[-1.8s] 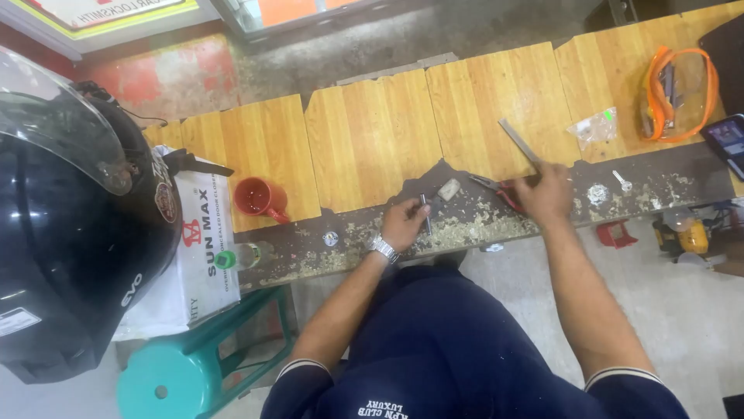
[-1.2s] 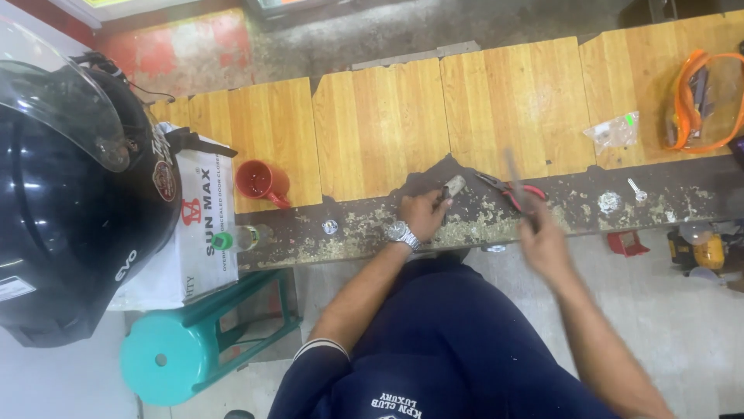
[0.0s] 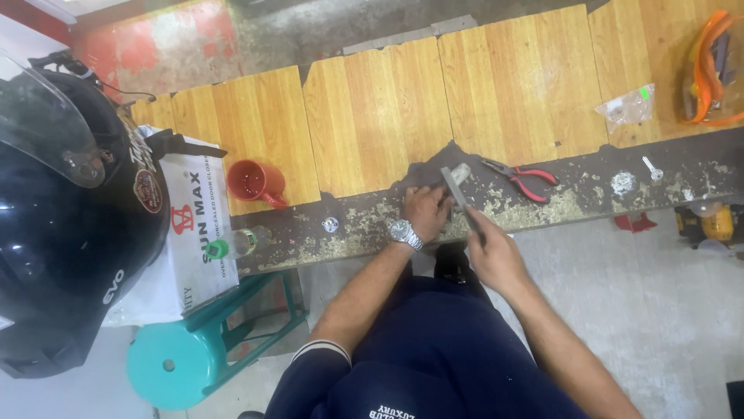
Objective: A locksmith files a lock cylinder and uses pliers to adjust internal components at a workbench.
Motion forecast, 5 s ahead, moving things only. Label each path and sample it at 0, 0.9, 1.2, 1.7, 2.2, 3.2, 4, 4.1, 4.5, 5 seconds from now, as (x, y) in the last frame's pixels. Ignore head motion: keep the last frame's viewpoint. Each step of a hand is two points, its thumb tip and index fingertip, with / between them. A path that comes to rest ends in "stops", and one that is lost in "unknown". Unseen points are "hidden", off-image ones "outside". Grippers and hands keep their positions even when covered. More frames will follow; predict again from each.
flat metal file with dark handle: (463, 205) (466, 186) (463, 187) (463, 206) (463, 183) (460, 191) (470, 195) (460, 204) (459, 194) (465, 180)
right hand: (468, 232)/(464, 206) (471, 213)/(468, 189) (467, 212)/(467, 189) (470, 237)/(465, 211) (467, 207)/(466, 187) (464, 215)/(463, 192) (474, 225)/(473, 198) (466, 233)/(463, 207) (464, 219)/(463, 198) (468, 209)/(468, 183)

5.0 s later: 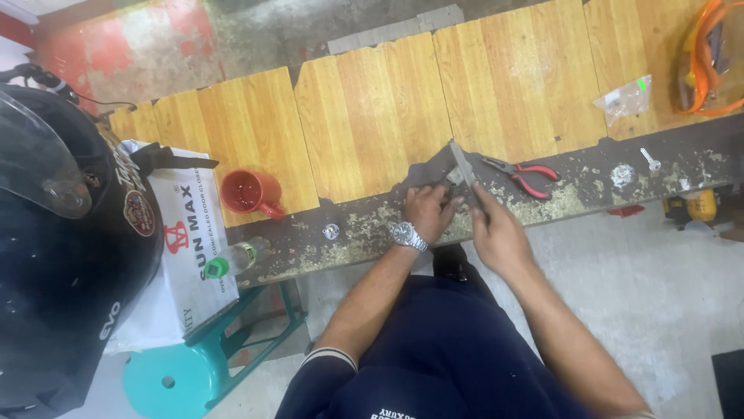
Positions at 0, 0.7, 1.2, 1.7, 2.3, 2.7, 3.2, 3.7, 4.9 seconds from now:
flat metal file with dark handle: (471, 180) (472, 194) (462, 190) (474, 196) (466, 179) (484, 205) (472, 203) (486, 190) (464, 204)
right hand: (475, 211)/(474, 184) (475, 222)/(472, 194) (467, 216)/(464, 193) (485, 221)/(478, 196) (467, 205)/(464, 183) (485, 234)/(486, 205) (478, 233)/(474, 203) (472, 224)/(485, 198) (472, 236)/(466, 205)

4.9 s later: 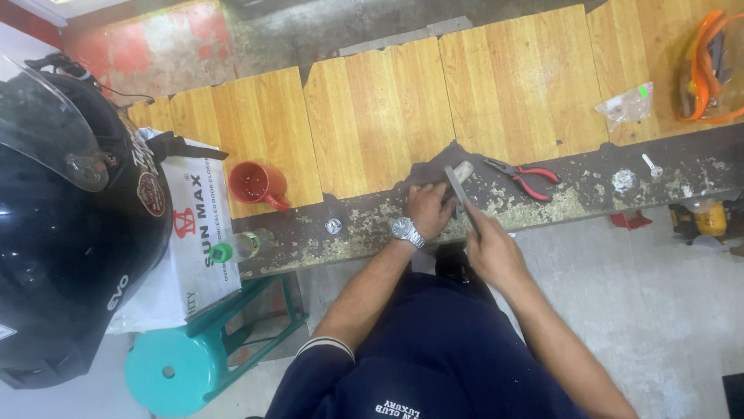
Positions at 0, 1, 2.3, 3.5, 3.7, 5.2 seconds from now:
flat metal file with dark handle: (464, 201) (467, 187) (473, 203) (466, 206) (459, 183) (597, 157)
slim metal lock cylinder: (450, 193) (450, 194) (450, 194) (451, 196) (450, 194) (482, 193)
left hand: (456, 199)/(450, 191) (459, 203)/(452, 192) (460, 202)/(452, 193) (460, 202)/(452, 194) (457, 203)/(451, 193) (490, 188)/(474, 173)
right hand: (471, 232)/(466, 203) (473, 216)/(468, 193) (479, 234)/(475, 209) (473, 228)/(468, 205) (465, 202)/(460, 183) (553, 172)/(559, 157)

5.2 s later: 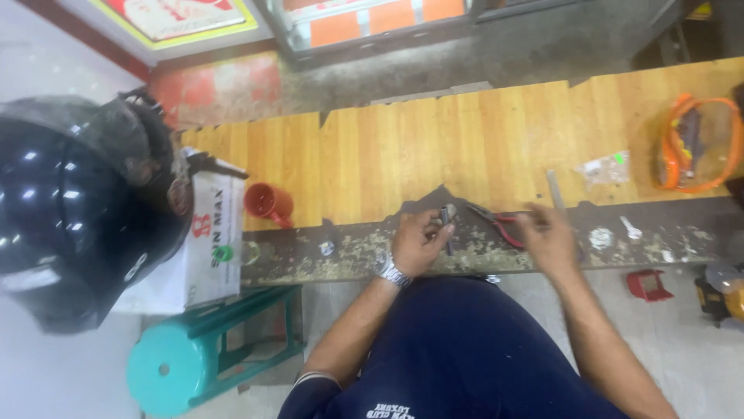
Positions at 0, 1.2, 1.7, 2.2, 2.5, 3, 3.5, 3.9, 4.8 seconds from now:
slim metal lock cylinder: (446, 229) (442, 246) (426, 246) (427, 245) (431, 248) (441, 247) (431, 251) (428, 251) (434, 252)
left hand: (452, 225)/(442, 212) (445, 250)/(447, 248) (428, 255)/(428, 249) (428, 254)/(427, 246) (432, 257)/(427, 250) (441, 253)/(444, 248) (433, 259)/(441, 257) stops
right hand: (519, 219)/(528, 207) (445, 237)/(441, 232) (431, 237)/(428, 233) (429, 234)/(427, 228) (431, 233)/(427, 228) (447, 232)/(442, 229) (437, 236)/(432, 231) (431, 239)/(428, 234) (438, 245)/(433, 239)

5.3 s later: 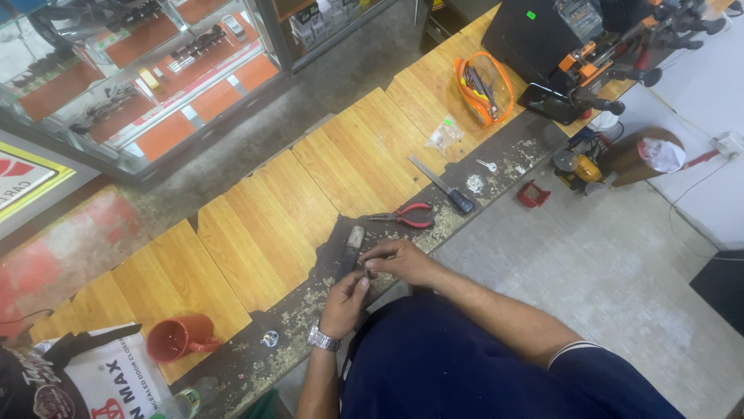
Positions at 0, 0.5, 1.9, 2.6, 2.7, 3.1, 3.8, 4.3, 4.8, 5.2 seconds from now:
left hand: (366, 274)/(375, 273) (361, 275)/(369, 272) (361, 279)/(355, 270) (365, 282)/(353, 281) (366, 284)/(353, 284) (368, 286)/(356, 287) (366, 282)/(355, 279) (362, 273)/(365, 270) (357, 274)/(371, 274) (358, 272)/(377, 282)

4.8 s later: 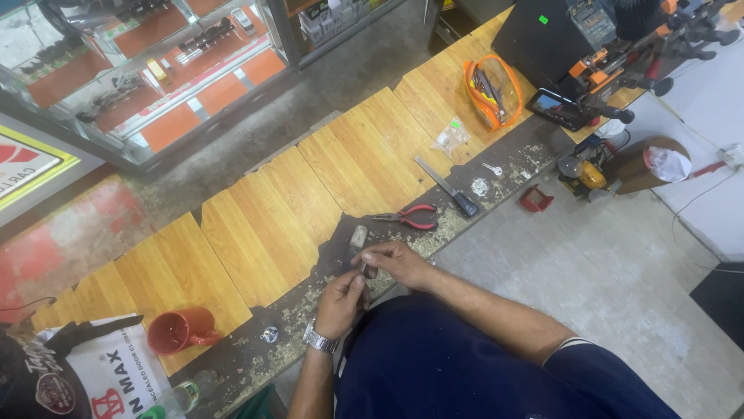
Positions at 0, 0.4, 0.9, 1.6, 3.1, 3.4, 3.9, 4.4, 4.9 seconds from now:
slim metal lock cylinder: (363, 269) (364, 268) (368, 270) (365, 271) (376, 279) (368, 282) stops
right hand: (363, 255)/(353, 262) (365, 259)/(354, 260) (366, 255)/(354, 263) (364, 263)/(352, 264) (371, 258)/(370, 266) (369, 254)/(357, 263) (368, 262)/(358, 260) stops

